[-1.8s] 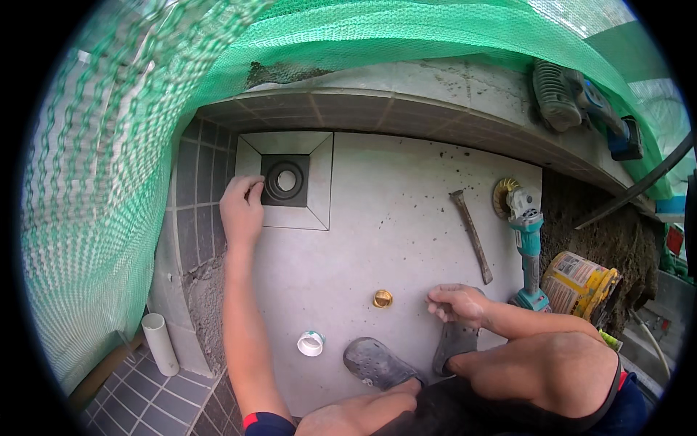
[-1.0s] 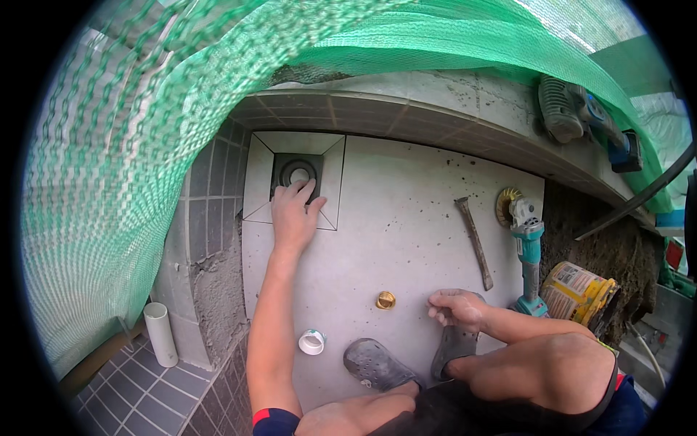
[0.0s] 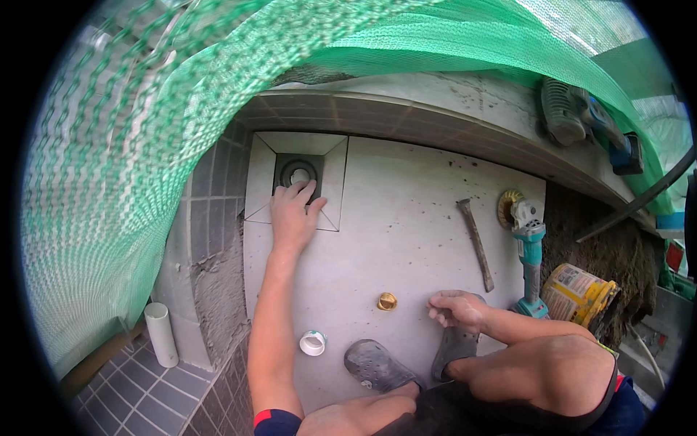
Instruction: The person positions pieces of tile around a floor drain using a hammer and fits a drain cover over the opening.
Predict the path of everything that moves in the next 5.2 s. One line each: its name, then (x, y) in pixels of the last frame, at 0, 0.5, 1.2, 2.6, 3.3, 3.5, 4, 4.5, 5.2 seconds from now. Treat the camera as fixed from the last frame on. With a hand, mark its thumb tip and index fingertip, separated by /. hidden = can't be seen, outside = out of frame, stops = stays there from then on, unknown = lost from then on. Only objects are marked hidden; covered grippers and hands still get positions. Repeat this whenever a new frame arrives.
black square drain cover: (298, 177) (298, 177) (297, 177) (289, 177) (337, 290) stops
left hand: (322, 201)/(311, 184) (323, 200)/(312, 184) (321, 202)/(310, 186) (316, 194)/(298, 175) (358, 313)/(348, 293) (279, 301)/(266, 289) (198, 248)/(173, 231) (196, 242)/(172, 228) (283, 178)/(261, 164)
right hand: (432, 300)/(430, 307) (434, 299)/(432, 306) (435, 299)/(432, 306) (437, 299)/(433, 306) (309, 200)/(307, 196) (298, 203)/(298, 203) (295, 209)/(299, 209) (292, 201)/(299, 201) (465, 298)/(464, 294)

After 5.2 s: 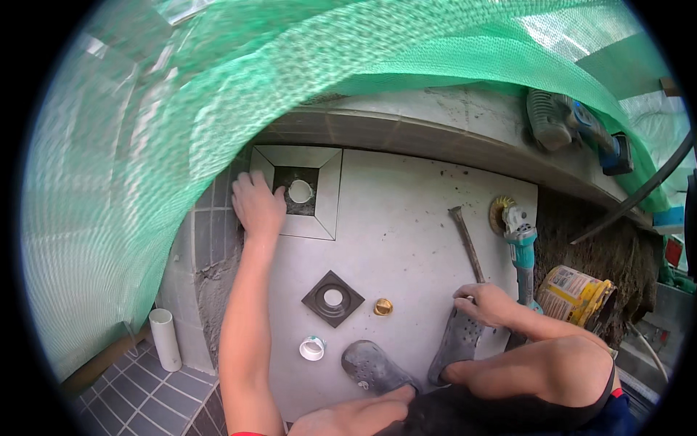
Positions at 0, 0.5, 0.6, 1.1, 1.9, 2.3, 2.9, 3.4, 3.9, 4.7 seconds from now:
white trapezoid tile piece: (261, 180) (261, 178) (261, 177) (255, 193) stops
left hand: (281, 190)/(261, 177) (284, 191)/(255, 166) (275, 192)/(252, 169) (296, 265)/(290, 250) (408, 316)/(410, 314) (431, 336)/(425, 336) (438, 352)/(451, 334) (393, 311)/(393, 300) (415, 335)/(420, 319) (419, 325)/(421, 307)
right hand: (459, 302)/(458, 298) (463, 285)/(463, 285) (460, 286)/(461, 286) (446, 294)/(446, 292) (437, 299)/(439, 298) (440, 298)/(442, 296) (441, 297)/(444, 296) stops

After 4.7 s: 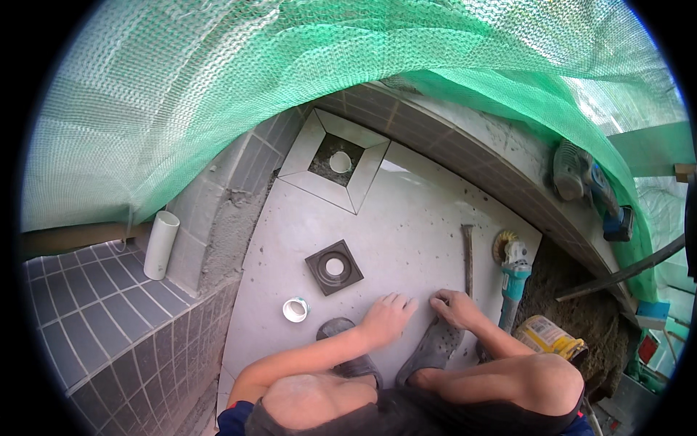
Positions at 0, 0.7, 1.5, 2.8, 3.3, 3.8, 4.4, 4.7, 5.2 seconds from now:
white trapezoid tile piece: (348, 129) (348, 129) (348, 129) (348, 129) (352, 132) (356, 129) (356, 197) (401, 231) (430, 276)
left hand: (401, 323)/(409, 306) (403, 329)/(409, 318) (404, 326)/(414, 312) (390, 236)/(391, 227) (335, 133)/(336, 131) (341, 126)/(341, 130) (354, 193)/(358, 190) (391, 233)/(394, 233) (376, 192)/(360, 181)
right hand: (434, 302)/(435, 303) (434, 300)/(436, 304) (435, 299)/(436, 304) (437, 299)/(439, 305) (441, 301)/(442, 305) (442, 301)/(442, 306) (438, 299)/(439, 306) (448, 280)/(439, 288) (431, 302)/(436, 305)

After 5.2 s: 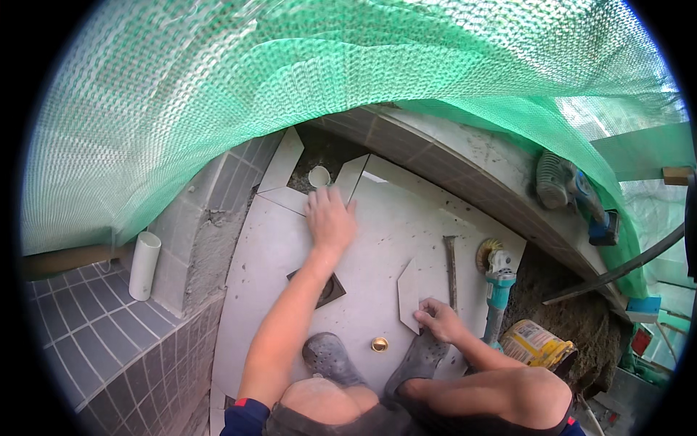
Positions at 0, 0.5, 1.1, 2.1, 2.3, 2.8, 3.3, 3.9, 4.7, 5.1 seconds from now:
white trapezoid tile piece: (348, 180) (340, 186) (392, 279) (397, 270) stops
white trapezoid tile piece: (289, 198) (289, 198) (289, 198) (378, 238) (412, 297) (413, 288) stops
white trapezoid tile piece: (280, 162) (280, 162) (280, 162) (280, 162) (280, 162) (285, 152) (277, 150) (259, 246) (268, 273) (268, 273)
wooden-handled hammer: (452, 274) (452, 274) (452, 274) (452, 274) (452, 274) (452, 274) (449, 273) (458, 264) (315, 217) (305, 219)
left hand: (354, 205)/(338, 195) (338, 186)/(326, 185) (383, 274)/(378, 268) (365, 243)/(360, 234) (404, 285)/(398, 278) (290, 162)/(284, 154) (279, 157)/(281, 134) (265, 257)/(258, 225) (222, 189)/(216, 174) (224, 156)/(209, 143)
right hand: (415, 313)/(419, 316) (420, 310)/(425, 311) (430, 293)/(428, 300) (443, 279)/(437, 279) (422, 301)/(417, 296) (435, 302)/(433, 299) (447, 295)/(455, 288) (460, 281)/(468, 276) (312, 214)/(318, 198) (314, 210)/(321, 198)

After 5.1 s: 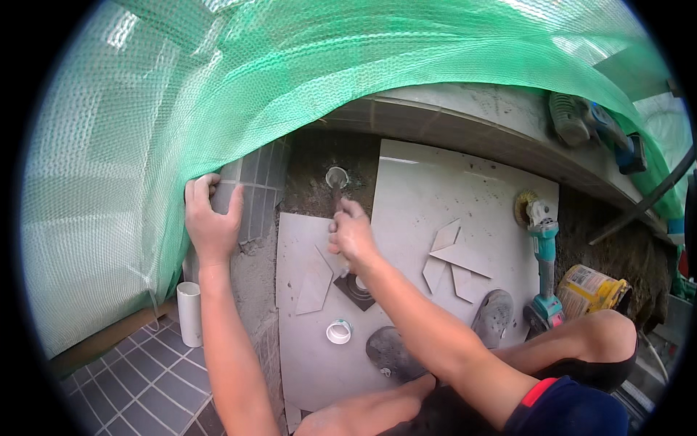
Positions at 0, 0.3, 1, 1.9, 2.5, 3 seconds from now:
wooden-handled hammer: (340, 220) (361, 215) (384, 210) (410, 206) (417, 206) (446, 199)
left hand: (241, 184)/(222, 176) (236, 185)/(220, 177) (348, 184)/(345, 187) (354, 172)/(343, 180) (349, 170)/(336, 179) (341, 170)/(331, 180)
right hand: (346, 208)/(351, 194) (360, 210)/(365, 192) (384, 208)/(389, 190) (410, 208)/(413, 189) (415, 205)/(413, 188) (439, 201)/(431, 186)

